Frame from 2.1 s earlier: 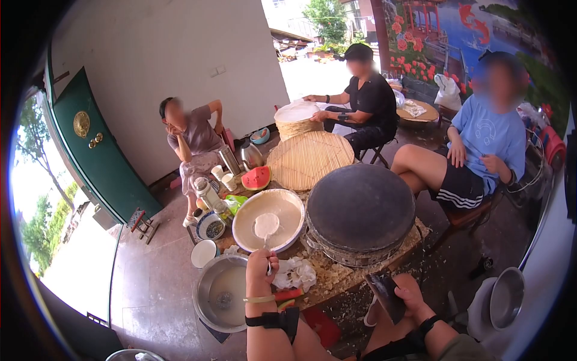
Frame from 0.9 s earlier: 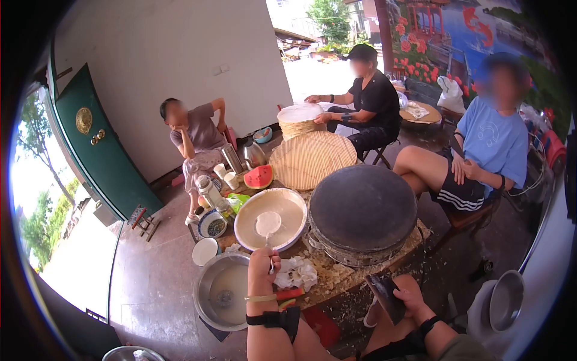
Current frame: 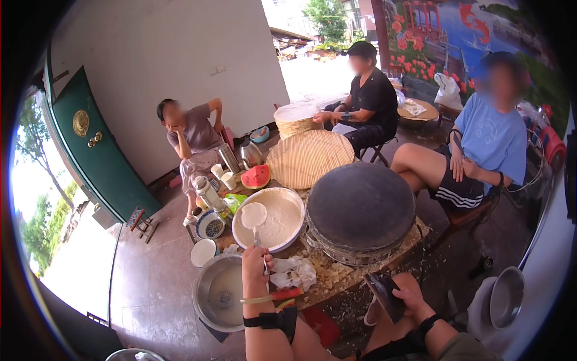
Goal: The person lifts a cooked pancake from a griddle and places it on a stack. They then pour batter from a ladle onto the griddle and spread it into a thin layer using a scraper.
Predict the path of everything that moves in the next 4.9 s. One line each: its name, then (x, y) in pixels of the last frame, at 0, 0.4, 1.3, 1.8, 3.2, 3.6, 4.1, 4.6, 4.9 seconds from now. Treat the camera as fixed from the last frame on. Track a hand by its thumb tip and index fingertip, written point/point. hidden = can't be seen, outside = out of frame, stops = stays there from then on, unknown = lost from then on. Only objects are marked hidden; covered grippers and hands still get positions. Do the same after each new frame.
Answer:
metal ladle: (255, 231) (258, 224) (272, 227) (263, 232) (255, 236) (256, 236) (257, 234) (261, 234) (264, 236)

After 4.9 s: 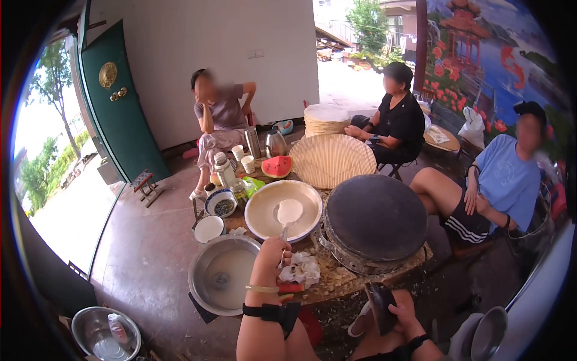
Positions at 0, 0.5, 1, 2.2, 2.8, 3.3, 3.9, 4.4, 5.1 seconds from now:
metal ladle: (286, 226) (287, 227) (273, 228) (261, 226) (257, 224) (261, 218) (264, 212) (258, 217) (261, 220)
dark flat batter scraper: (380, 307) (380, 307) (346, 263) (294, 204) (291, 216) (291, 215) (295, 224) (308, 207) (305, 192)
left hand: (287, 243)/(288, 245) (290, 245)/(290, 247) (277, 251)/(278, 253) (269, 253)/(270, 253) (267, 248)/(268, 248) (272, 240)/(272, 239) (269, 234)/(269, 235) (263, 239)/(263, 239) (266, 244)/(268, 243)
right hand: (391, 306)/(383, 303) (389, 305)/(382, 302) (351, 263)/(354, 244) (298, 199)/(303, 197) (293, 214)/(295, 218) (291, 219)/(301, 226) (298, 224)/(306, 231) (316, 204)/(317, 206) (314, 189)/(310, 192)

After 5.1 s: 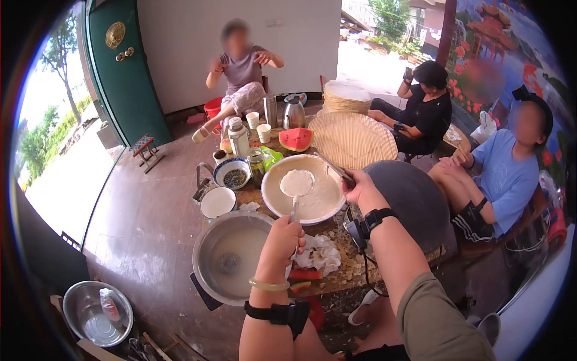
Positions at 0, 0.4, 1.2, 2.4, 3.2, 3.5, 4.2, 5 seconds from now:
metal ladle: (296, 199) (306, 199) (285, 192) (427, 171) (460, 207) (453, 207) (454, 205) (452, 195)
dark flat batter scraper: (335, 171) (325, 173) (332, 191) (502, 274) (469, 253) (458, 245) (450, 237) (452, 228)
left hand: (299, 229)/(301, 228) (310, 232)/(312, 231) (293, 225)/(295, 223) (410, 188)/(406, 180) (447, 233)/(442, 217) (438, 231)/(434, 217) (439, 225)/(436, 213) (438, 213)/(437, 201)
right hand: (345, 169)/(341, 171) (335, 169)/(332, 172) (338, 184)/(344, 187) (512, 272)/(506, 267) (476, 252)/(474, 248) (465, 244)/(463, 241) (457, 238)/(456, 242) (458, 230)/(459, 234)

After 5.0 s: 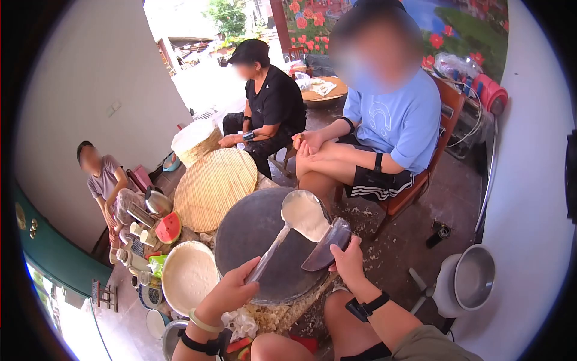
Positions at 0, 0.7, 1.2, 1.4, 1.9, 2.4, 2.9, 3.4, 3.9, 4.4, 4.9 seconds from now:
metal ladle: (279, 240) (270, 229) (263, 222) (263, 220) (251, 219) (239, 220) (227, 222) (218, 227) (209, 232) (200, 240) (188, 262)
dark flat batter scraper: (326, 245) (314, 232) (317, 226) (302, 219) (295, 216) (300, 210) (296, 208) (290, 206) (286, 203) (278, 201) (257, 203)
left hand: (258, 286)/(262, 261) (254, 275)/(255, 252) (252, 266)/(251, 245) (252, 263)/(249, 243) (244, 260)/(241, 240) (237, 259)/(232, 240) (227, 260)/(221, 240) (220, 264)/(213, 244) (212, 270)/(207, 252) (204, 281)/(199, 262) (191, 302)/(193, 284)
right hand: (333, 245)/(343, 241) (321, 231)/(332, 227) (320, 226)/(336, 214) (309, 221)/(326, 208) (304, 216)/(319, 201) (304, 210)/(316, 194) (300, 206)/(310, 191) (294, 202)/(302, 187) (289, 199)/(296, 185) (281, 194)/(284, 181) (259, 195)/(258, 186)

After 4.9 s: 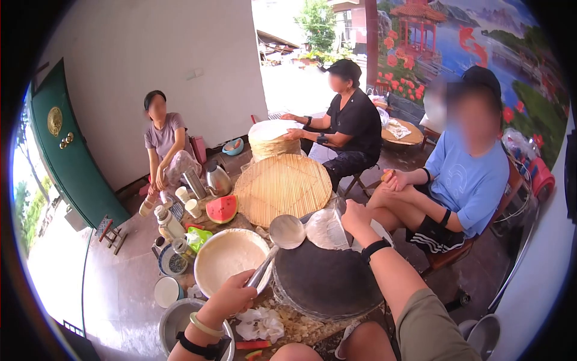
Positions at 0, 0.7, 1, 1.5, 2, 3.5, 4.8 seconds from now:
metal ladle: (271, 255) (223, 267) (212, 278) (227, 291) stops
dark flat batter scraper: (343, 219) (312, 230) (315, 218) (310, 219) (304, 221) (300, 275) (330, 290)
left hand: (256, 295)/(261, 276) (182, 321)/(195, 300) (201, 316)/(205, 301) (226, 322)/(226, 311) outside/(253, 345) outside outside
right hand: (349, 213)/(349, 205) (328, 230)/(323, 223) (327, 221)/(326, 218) (323, 221)/(320, 216) (318, 226)/(316, 221) (320, 274)/(314, 271) (351, 278)/(343, 280)

